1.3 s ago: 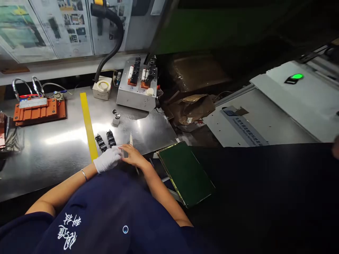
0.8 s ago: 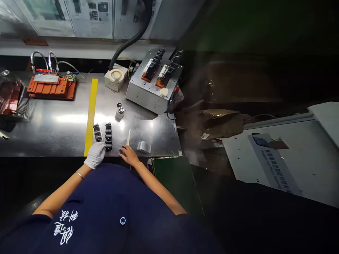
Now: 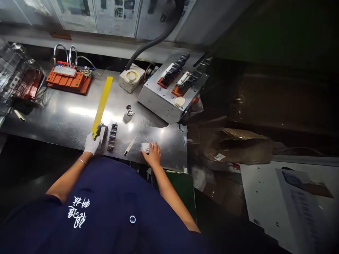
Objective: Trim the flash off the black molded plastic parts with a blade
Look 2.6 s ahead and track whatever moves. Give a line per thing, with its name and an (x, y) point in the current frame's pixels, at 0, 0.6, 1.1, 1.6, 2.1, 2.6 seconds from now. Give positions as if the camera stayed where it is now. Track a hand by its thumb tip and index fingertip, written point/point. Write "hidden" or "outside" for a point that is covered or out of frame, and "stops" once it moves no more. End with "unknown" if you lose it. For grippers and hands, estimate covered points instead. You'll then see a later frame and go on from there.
small white wiping cloth: (145, 147) (133, 112) (128, 132) (129, 126) (108, 126) (121, 124)
left hand: (99, 138)/(95, 133) (116, 143)/(115, 137) (119, 156)/(123, 145) (120, 155)/(123, 145) (107, 144)/(102, 135) (107, 143)/(102, 134)
right hand: (144, 152)/(149, 145) (130, 118)/(131, 112) (128, 134)/(128, 129) (127, 131)/(127, 128) (108, 130)/(107, 127) (120, 128)/(121, 123)

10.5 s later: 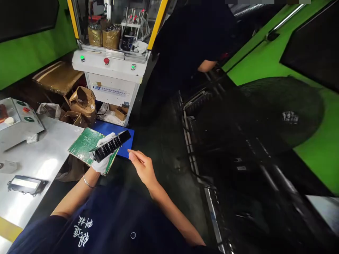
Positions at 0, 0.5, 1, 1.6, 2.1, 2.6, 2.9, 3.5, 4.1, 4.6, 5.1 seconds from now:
black molded plastic part: (111, 146) (135, 126) (119, 112) (96, 92) (78, 99) (77, 128) (88, 120) (82, 109) (77, 101) (77, 96) (82, 95)
slim trimming blade: (132, 152) (145, 128) (130, 103) (106, 88) (80, 93) (78, 116) (71, 108) (73, 97) (65, 102) (46, 118) (48, 93)
left hand: (114, 147)/(110, 136) (136, 124)/(133, 119) (118, 109)/(115, 108) (96, 87)/(94, 93) (75, 90)/(70, 107) (67, 115)/(69, 137) (77, 114)/(85, 132) unknown
right hand: (130, 154)/(125, 152) (145, 130)/(142, 129) (130, 103)/(128, 106) (105, 90)/(101, 90) (80, 91)/(83, 98) (71, 116)/(79, 121) (72, 105)/(74, 109) (71, 95)/(74, 100) (65, 99)/(67, 105) (46, 113)/(50, 122) (49, 89)/(51, 94)

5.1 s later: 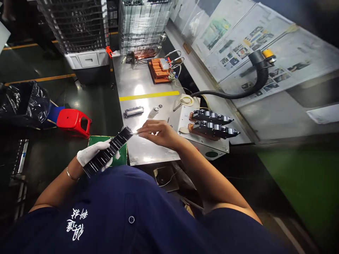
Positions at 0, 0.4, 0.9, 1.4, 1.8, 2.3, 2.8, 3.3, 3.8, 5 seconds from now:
black molded plastic part: (109, 152) (110, 157) (115, 156) (113, 157) (115, 158) (116, 148) (121, 147) (122, 150) (121, 150) (121, 154)
slim trimming blade: (137, 133) (138, 138) (138, 128) (139, 144) (133, 133) (144, 131) (139, 147) stops
left hand: (109, 144)/(118, 148) (114, 149)/(122, 153) (118, 149)/(124, 149) (118, 151)/(125, 145) (120, 151)/(125, 140) (120, 146)/(117, 132) (121, 157)/(115, 138) (123, 158)/(117, 141) (119, 157)/(115, 143) (119, 154)/(127, 143)
right hand: (140, 136)/(135, 134) (141, 140)/(137, 139) (140, 129)/(139, 137) (139, 141)/(143, 148) (134, 132)/(138, 145) (145, 135)/(140, 140) (133, 153)/(145, 151) (135, 153)/(144, 153) (142, 147)/(145, 155) (134, 162)/(140, 150)

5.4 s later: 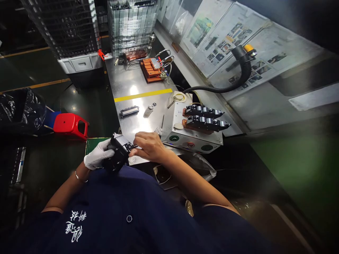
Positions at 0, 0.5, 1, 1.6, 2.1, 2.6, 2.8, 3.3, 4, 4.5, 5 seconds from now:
black molded plastic part: (117, 153) (118, 157) (118, 153) (112, 132) (109, 132) (116, 136) (119, 141) (114, 136) (117, 139) (117, 139) (127, 147)
slim trimming blade: (133, 146) (136, 154) (137, 148) (141, 138) (138, 136) (134, 131) (141, 127) (133, 133) (135, 150) (136, 147) (160, 138)
left hand: (114, 152)/(121, 144) (116, 158)/(123, 146) (116, 152)/(124, 143) (109, 130)/(99, 120) (110, 131)/(110, 126) (113, 133)/(115, 129) (114, 135)/(118, 130) (111, 134)/(114, 128) (117, 140)/(118, 135) (116, 137)/(119, 134) (115, 137)/(121, 145)
right hand: (127, 155)/(137, 149) (134, 169)/(141, 158) (131, 154)/(142, 152) (128, 132)/(135, 140) (138, 128)/(130, 133) (134, 132)/(132, 131) (140, 128)/(137, 130) (133, 134)/(130, 134) (129, 161)/(142, 158) (130, 154)/(141, 157) (149, 143)/(147, 129)

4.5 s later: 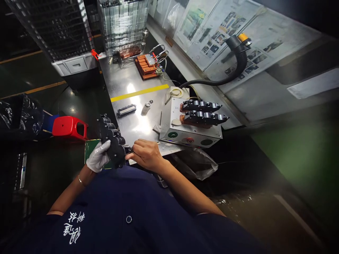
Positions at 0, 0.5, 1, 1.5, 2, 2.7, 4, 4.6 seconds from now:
black molded plastic part: (112, 141) (122, 149) (110, 140) (113, 142) (115, 143) (117, 147) (116, 137) (114, 138)
slim trimming blade: (131, 149) (154, 139) (146, 145) (145, 137) (136, 148) (135, 140) (136, 133) (134, 137)
left hand: (110, 140)/(114, 136) (110, 140)/(117, 147) (114, 139)/(114, 128) (115, 146)/(119, 135) (118, 143)/(122, 136) (114, 141)/(120, 136) (110, 134)/(117, 127) (112, 136)/(117, 128)
right hand: (124, 157)/(137, 158) (143, 144)/(141, 130) (134, 138)/(133, 142) (143, 141)/(143, 145) (129, 154)/(139, 152) (134, 141)/(142, 146) (139, 132)/(129, 135) (135, 139)/(129, 139)

